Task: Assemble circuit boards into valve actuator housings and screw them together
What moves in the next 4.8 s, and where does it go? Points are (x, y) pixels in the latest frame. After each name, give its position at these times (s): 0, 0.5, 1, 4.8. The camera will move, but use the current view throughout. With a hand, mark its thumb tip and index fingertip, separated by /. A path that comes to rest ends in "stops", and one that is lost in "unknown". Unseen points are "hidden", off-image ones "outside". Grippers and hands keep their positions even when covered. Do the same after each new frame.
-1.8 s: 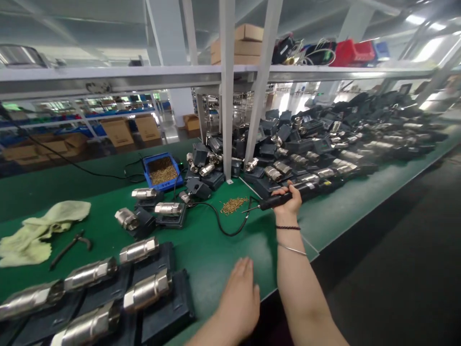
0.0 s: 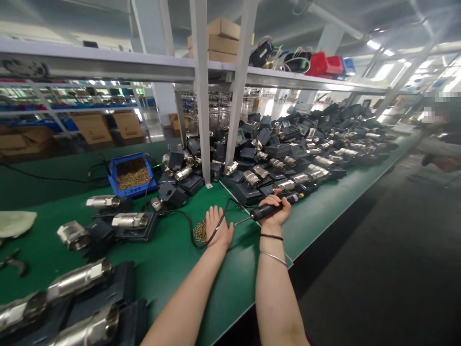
left hand: (230, 222)/(221, 207) (245, 205)/(239, 198) (245, 204)/(241, 202) unknown

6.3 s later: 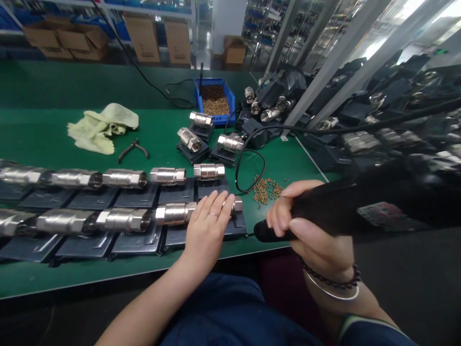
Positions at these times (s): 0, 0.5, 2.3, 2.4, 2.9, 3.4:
black electric screwdriver: (339, 210) hidden hidden hidden (243, 154) (234, 159)
dark actuator housing with steel valve: (228, 215) (228, 215) (249, 233) (250, 230) (254, 228) (254, 229)
left hand: (226, 213)/(233, 197) (227, 213)/(233, 198) (258, 270)/(255, 256) (255, 270)/(257, 259) (250, 256)/(256, 247) (248, 256)/(256, 247)

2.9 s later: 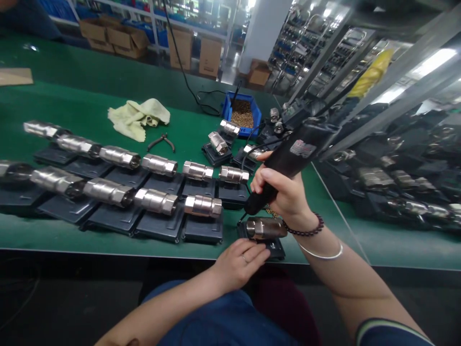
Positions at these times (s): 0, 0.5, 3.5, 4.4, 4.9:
black electric screwdriver: (287, 161) (276, 164) hidden (364, 171) (328, 165)
dark actuator housing with steel valve: (264, 237) (264, 238) (266, 233) (252, 232) (253, 233)
left hand: (261, 261)/(268, 253) (259, 260)/(269, 253) (296, 245)/(287, 248) (255, 239)/(278, 210) (254, 241)/(277, 211)
right hand: (259, 172)/(256, 162) (250, 176)/(248, 169) unknown

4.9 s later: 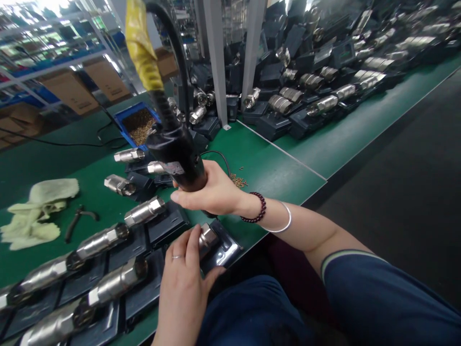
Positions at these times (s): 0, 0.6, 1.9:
black electric screwdriver: (184, 165) (185, 172) (271, 167)
dark actuator housing with steel valve: (213, 247) (213, 247) (208, 256)
left hand: (211, 261)/(199, 227) (209, 260)/(200, 226) (197, 254)/(195, 238)
right hand: (170, 198)/(180, 190) (169, 210)/(168, 190) (244, 178)/(246, 163)

